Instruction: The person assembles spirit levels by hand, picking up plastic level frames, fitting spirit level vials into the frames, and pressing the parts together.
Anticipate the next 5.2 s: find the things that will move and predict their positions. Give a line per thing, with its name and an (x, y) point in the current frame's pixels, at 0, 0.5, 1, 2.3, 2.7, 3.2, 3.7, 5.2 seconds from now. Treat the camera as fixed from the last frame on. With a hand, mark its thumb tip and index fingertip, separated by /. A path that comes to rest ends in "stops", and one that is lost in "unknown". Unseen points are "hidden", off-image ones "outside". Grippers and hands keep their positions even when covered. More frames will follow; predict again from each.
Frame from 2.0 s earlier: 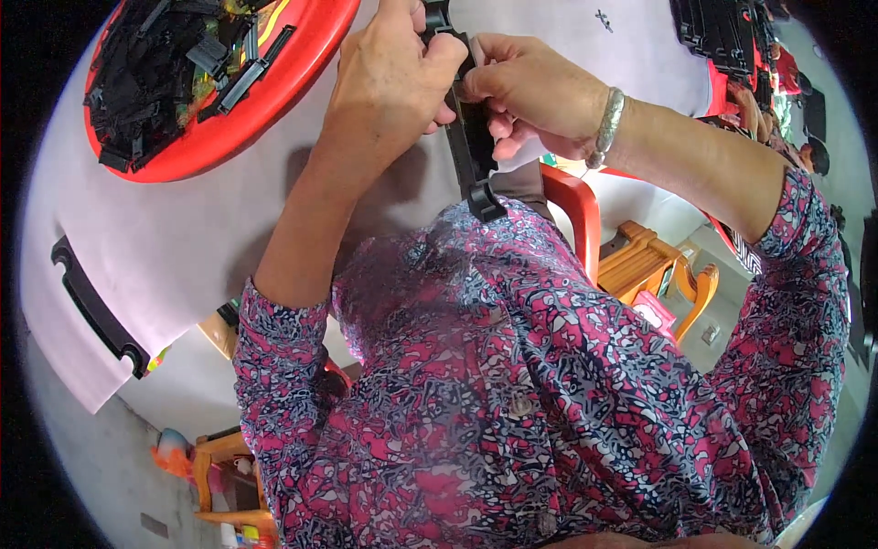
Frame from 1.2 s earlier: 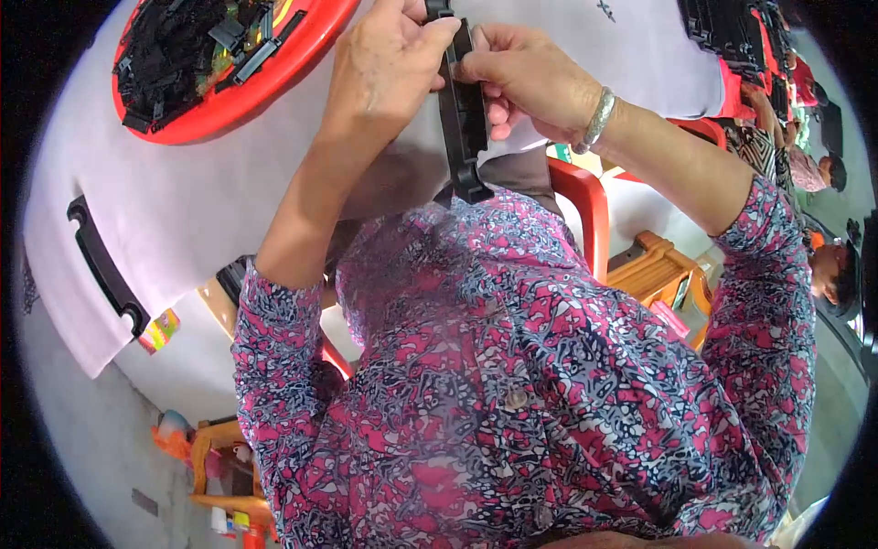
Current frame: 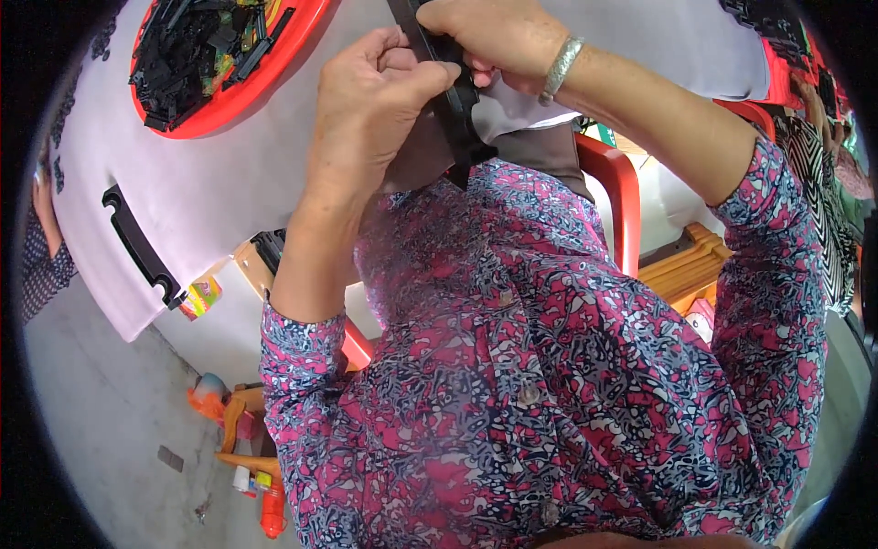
black plastic level frame with green vial: (439, 62) (428, 51) (421, 51) (413, 50) (413, 58) (410, 54) (383, 39) (394, 38)
left hand: (455, 70)/(431, 45) (443, 68)/(414, 69) (438, 64)/(417, 41) (422, 68)/(409, 50) (399, 64)/(392, 52) (405, 78)/(401, 60) (358, 62)/(361, 34) (360, 50)/(376, 22)
right hand: (419, 12)/(445, 25) (412, 24)/(428, 42) (404, 19)/(416, 42) (397, 10)/(423, 35) (395, 6)/(425, 32) (407, 24)/(430, 50) (396, 23)/(436, 57) outside

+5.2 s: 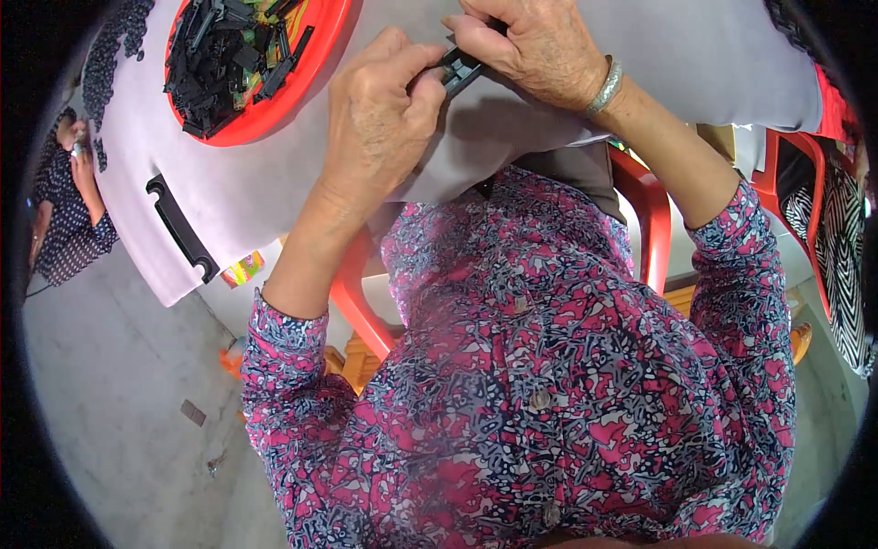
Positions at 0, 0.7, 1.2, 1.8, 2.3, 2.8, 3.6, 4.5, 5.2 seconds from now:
black plastic level frame with green vial: (457, 69) (442, 83) (438, 81) (437, 75) (418, 80) (425, 70) (402, 71) (407, 63) (438, 50)
left hand: (427, 76)/(441, 53) (416, 93)/(429, 71) (409, 90)/(418, 69) (406, 85)/(416, 63) (386, 125)/(376, 83) (391, 100)/(382, 58) (391, 85)/(387, 44) (397, 81)/(390, 44) (407, 59)/(394, 45)
right hand: (464, 22)/(490, 23) (452, 40)/(482, 39) (447, 37)/(476, 38) (445, 28)/(472, 31) (443, 22)/(473, 23) (390, 63)/(412, 57) (369, 40)/(390, 30) (364, 21)/(393, 25) (461, 26)/(456, 24)

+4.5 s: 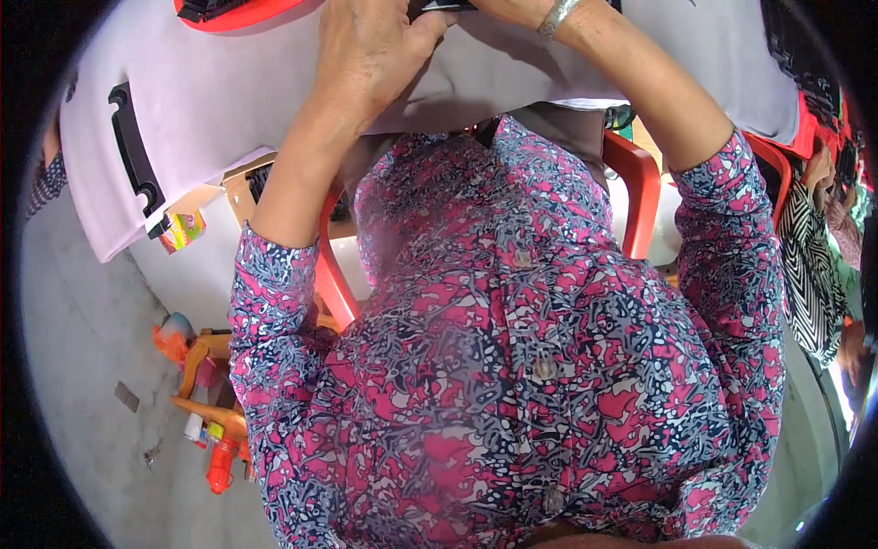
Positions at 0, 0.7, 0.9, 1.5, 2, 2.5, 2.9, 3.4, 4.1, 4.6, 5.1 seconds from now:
black plastic level frame with green vial: (453, 4) outside (497, 3) (494, 4) (461, 0) outside (466, 2) (466, 1) outside outside outside
left hand: (442, 17)/outside outside (456, 1)/outside (453, 3)/outside outside (446, 4)/outside (434, 4)/outside (440, 1)/outside (441, 1)/outside (457, 2)/outside outside
right hand: outside outside outside outside (479, 15)/(477, 3) (500, 13)/outside (493, 20)/(482, 1) (502, 33)/(510, 10) outside outside outside

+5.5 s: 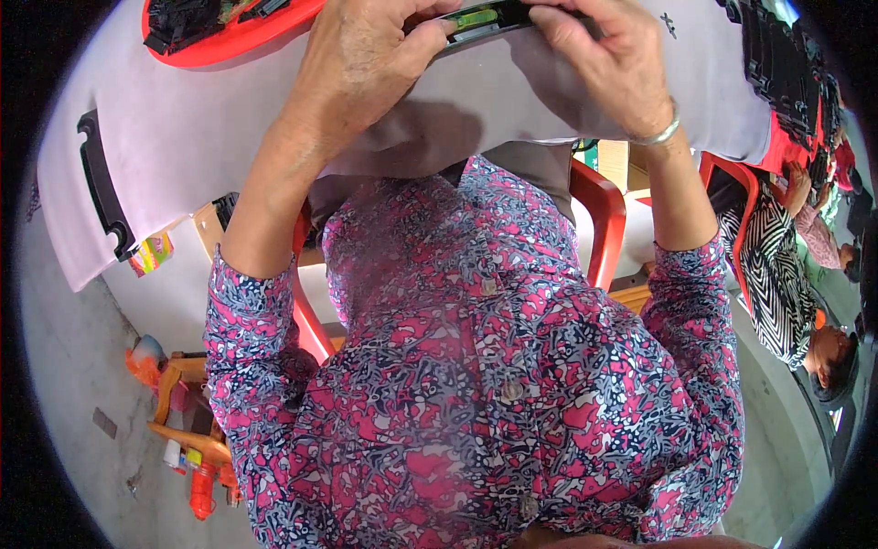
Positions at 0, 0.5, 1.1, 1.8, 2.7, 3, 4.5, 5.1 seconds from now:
black plastic level frame with green vial: (477, 22) (489, 35) (493, 35) (480, 41) (482, 37) (483, 39) (521, 35) (497, 39)
left hand: (447, 23)/(448, 9) (478, 28)/(480, 12) (454, 26)/(459, 13) (457, 27)/(459, 13) (461, 29)/(470, 16) (465, 30)/(472, 17) (448, 50)/(453, 15) (480, 61)/(479, 26)
right hand: (548, 11)/(541, 0) outside outside/(479, 2) (481, 23)/(494, 27) (493, 25)/(493, 27) (488, 25)/(487, 22) (554, 2)/(545, 1) (527, 33)/(524, 24)

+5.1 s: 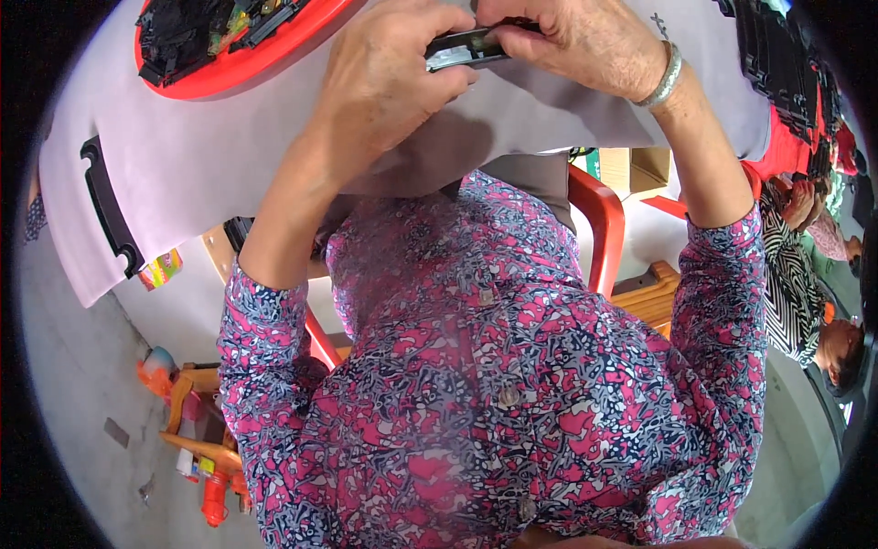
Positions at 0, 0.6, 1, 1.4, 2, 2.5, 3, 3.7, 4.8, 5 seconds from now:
black plastic level frame with green vial: (480, 47) (474, 53) (497, 45) (500, 45) (503, 47) (519, 44) (520, 47) (488, 48) (463, 49) (463, 40)
left hand: (465, 71)/(462, 35) (463, 72)/(465, 37) (464, 67)/(463, 39) (462, 77)/(467, 23) (482, 39)/(488, 27) (499, 33)/(493, 33) (477, 34)/(476, 21) (442, 16)/outside (404, 81)/(399, 36) (414, 76)/(405, 33)
right hand: (511, 38)/(507, 30) (501, 38)/(505, 34) (544, 3)/(535, 5) (586, 5)/(584, 14) (565, 10)/(568, 27) (563, 10)/(574, 35) (577, 20)/(578, 36) (556, 8)/(571, 31) (534, 4)/(541, 5) outside

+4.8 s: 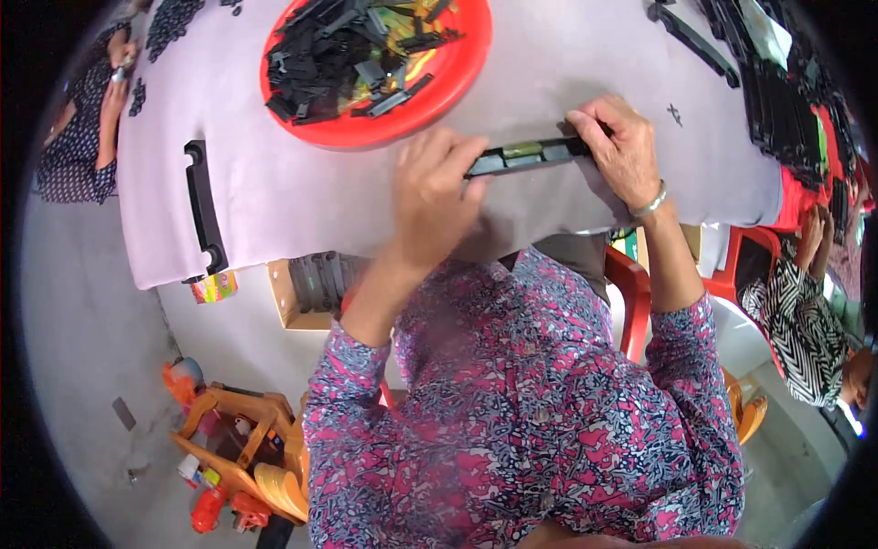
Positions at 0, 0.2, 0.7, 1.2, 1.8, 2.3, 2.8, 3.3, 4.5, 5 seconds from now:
small black plastic cover strip: (418, 85) (418, 85) (432, 91) (445, 101) (505, 128) (534, 185) (536, 181) (534, 158) (519, 158) (530, 159)
left hand: (481, 176)/(480, 142) (489, 173)/(484, 142) (503, 181)/(503, 145) (504, 175)/(500, 138) (493, 170)/(466, 135) (527, 202)/(516, 194) (526, 198)/(521, 172) (502, 181)/(508, 137) (500, 176)/(498, 149) (514, 161)/(513, 154)
right hand: (572, 118)/(577, 117) (562, 89)/(560, 82) (446, 70)/(437, 65) (472, 98)/(458, 89) (532, 126)/(531, 130) (548, 184)/(551, 183) (559, 180)/(564, 184) (559, 150)/(563, 160) (544, 156)/(554, 164) (543, 160)/(549, 165)

